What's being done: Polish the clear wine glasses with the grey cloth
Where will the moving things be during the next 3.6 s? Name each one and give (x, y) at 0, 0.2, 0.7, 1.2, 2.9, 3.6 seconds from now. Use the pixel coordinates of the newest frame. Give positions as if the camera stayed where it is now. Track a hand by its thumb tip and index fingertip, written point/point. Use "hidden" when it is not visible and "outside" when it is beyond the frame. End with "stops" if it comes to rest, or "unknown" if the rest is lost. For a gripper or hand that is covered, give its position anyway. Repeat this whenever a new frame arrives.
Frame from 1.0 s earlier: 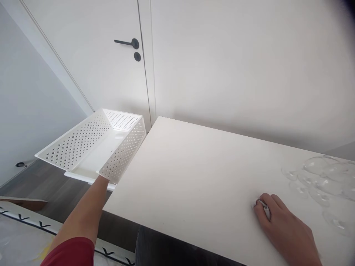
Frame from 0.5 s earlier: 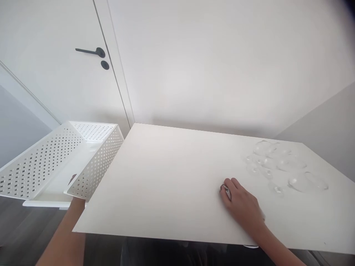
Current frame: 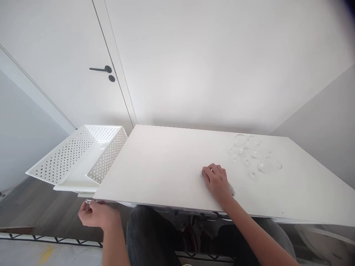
small silver wrapper: hidden (103, 207) (168, 236) outside outside hidden
right hand: (206, 172)/(204, 173) (207, 172)/(205, 172) outside/(227, 265) outside unknown

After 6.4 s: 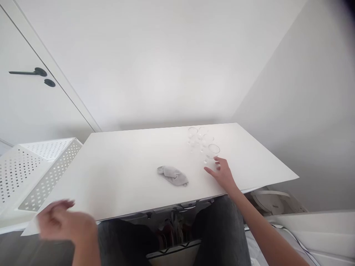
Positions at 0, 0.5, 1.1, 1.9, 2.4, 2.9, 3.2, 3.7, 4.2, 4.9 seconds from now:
grey cloth: (173, 176) (173, 176) (173, 176) (173, 176) (173, 176) (173, 176) (173, 176) (173, 176) (173, 176) (165, 171)
clear wine glass: (212, 152) (210, 153) (208, 150) (157, 145) (124, 156) (119, 159) (119, 160) (114, 162) (109, 162) (109, 162)
clear wine glass: (207, 143) (207, 143) (202, 140) (151, 137) (118, 146) (114, 149) stops
clear wine glass: (202, 134) (202, 134) (201, 132) (150, 129) (116, 137) stops
clear wine glass: (195, 143) (195, 143) (189, 140) (128, 145) (101, 154) stops
clear wine glass: (192, 134) (192, 134) (187, 131) (122, 138) (91, 149) stops
left hand: (77, 194)/(83, 186) (191, 154)/(190, 147) (187, 149)/(186, 148) (131, 154)/(133, 152) (108, 165)/(111, 165) (107, 166)/(108, 162) (105, 168)/(104, 162) (99, 170)/(101, 163) (93, 170)/(91, 164) (100, 170)/(107, 167)
right hand: (207, 167)/(214, 159) (203, 158)/(201, 157) (200, 158)/(194, 151) (152, 154)/(147, 148) (121, 166)/(116, 160) (113, 171)/(112, 164) (113, 176)/(112, 164) (115, 174)/(118, 170) (155, 173)/(158, 173) (170, 181)/(172, 173)

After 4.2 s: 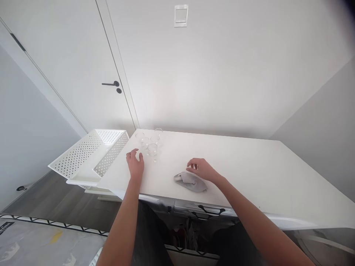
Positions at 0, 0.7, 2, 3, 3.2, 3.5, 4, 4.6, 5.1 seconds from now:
grey cloth: (191, 181) (192, 169) (200, 152) (206, 150) (201, 149) (197, 148) (199, 148) stops
clear wine glass: (153, 151) (153, 151) (189, 141) (191, 138) (194, 140) (199, 142) stops
left hand: (140, 155)/(139, 150) (147, 155)/(149, 155) (197, 145)/(187, 138) (197, 141)/(190, 134) (199, 141)/(195, 135) (200, 142)/(200, 136) (197, 140)/(196, 136) (197, 140)/(194, 136) (198, 141)/(196, 139)
right hand: (187, 169)/(188, 170) (201, 178)/(202, 172) (213, 145)/(212, 147) (213, 142)/(213, 140) (207, 143)/(208, 144) (200, 147)/(205, 135) (200, 148)/(203, 136) (203, 145)/(201, 138) (205, 144)/(204, 137)

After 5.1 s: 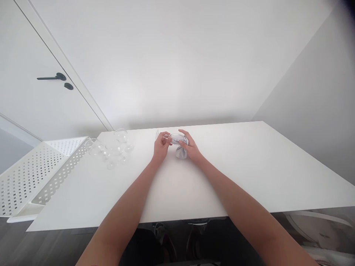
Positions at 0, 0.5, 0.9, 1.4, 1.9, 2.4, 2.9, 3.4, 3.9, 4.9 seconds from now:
grey cloth: (181, 146) (181, 146) (182, 146) (183, 146) (195, 141) (191, 143) (187, 142) (188, 145) stops
clear wine glass: (175, 139) (176, 138) (177, 138) (177, 139) (191, 135) (184, 138) (181, 137) (181, 138) (182, 140) (180, 134)
left hand: (172, 137)/(170, 135) (171, 137)/(170, 136) (172, 138)/(171, 137) (171, 137)/(170, 137) (172, 138)/(171, 139) (178, 143)/(176, 142) (172, 139)/(171, 143) (172, 139)/(170, 142) (174, 140)/(172, 143) (173, 140)/(174, 144)
right hand: (179, 140)/(179, 132) (179, 141)/(179, 132) (179, 141)/(179, 132) (181, 140)/(180, 133) (195, 132)/(198, 129) (189, 134)/(188, 129) (186, 137)/(186, 131) (188, 135)/(187, 131) (186, 135)/(184, 131) (194, 142)/(188, 126)

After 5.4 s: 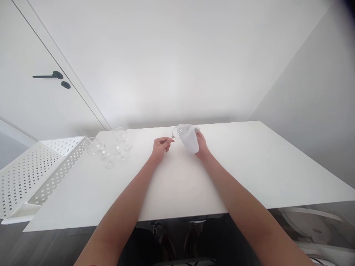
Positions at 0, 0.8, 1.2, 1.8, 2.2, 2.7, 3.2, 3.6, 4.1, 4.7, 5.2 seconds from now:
clear wine glass: (179, 133) (179, 134) (181, 139) (186, 142) (185, 142) (181, 139) (184, 141) (185, 143) (185, 140) (182, 142) (185, 139)
left hand: (173, 139)/(173, 143) (173, 140)/(171, 147) (174, 145)/(173, 148) (180, 147)/(176, 154) (180, 147)/(177, 153) (177, 144)/(174, 150) (178, 147)/(175, 151) (179, 145)/(177, 151) (182, 146)/(178, 151) (179, 146)/(174, 151) (179, 144)/(178, 151)
right hand: (191, 132)/(190, 130) (187, 139)/(183, 132) (181, 142)/(184, 132) (187, 145)/(184, 134) (186, 137)/(189, 137) (185, 140)/(181, 133) (184, 140)/(186, 136) (195, 134)/(187, 133) (187, 134)/(188, 130) (181, 142)/(183, 138) (199, 129)/(185, 132)

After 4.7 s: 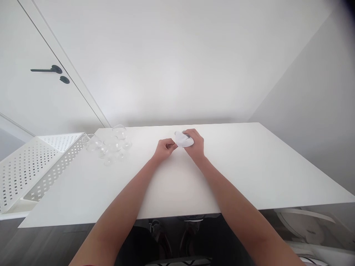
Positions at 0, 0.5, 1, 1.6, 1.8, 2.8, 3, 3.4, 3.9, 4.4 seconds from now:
grey cloth: (184, 139) (191, 135) (184, 132) (186, 129) (186, 128) (192, 132) (191, 132) (185, 135) (193, 135) (193, 137)
clear wine glass: (183, 140) (186, 137) (181, 134) (182, 131) (181, 130) (187, 136) (186, 134) (182, 138) (187, 137) (188, 138)
left hand: (179, 145)/(174, 150) (180, 143)/(178, 150) (176, 137)/(176, 143) (177, 138)/(174, 147) (175, 137)/(174, 146) (180, 141)/(177, 147) (181, 141)/(177, 149) (179, 140)/(176, 147) (180, 142)/(177, 148) (182, 144)/(177, 150)
right hand: (182, 141)/(184, 136) (200, 128)/(185, 131) (182, 134)/(181, 135) (199, 129)/(191, 128) (192, 132)/(191, 129) (184, 136)/(197, 124) (190, 132)/(191, 128) (189, 129)/(181, 133) (188, 133)/(191, 126) (197, 129)/(191, 130)

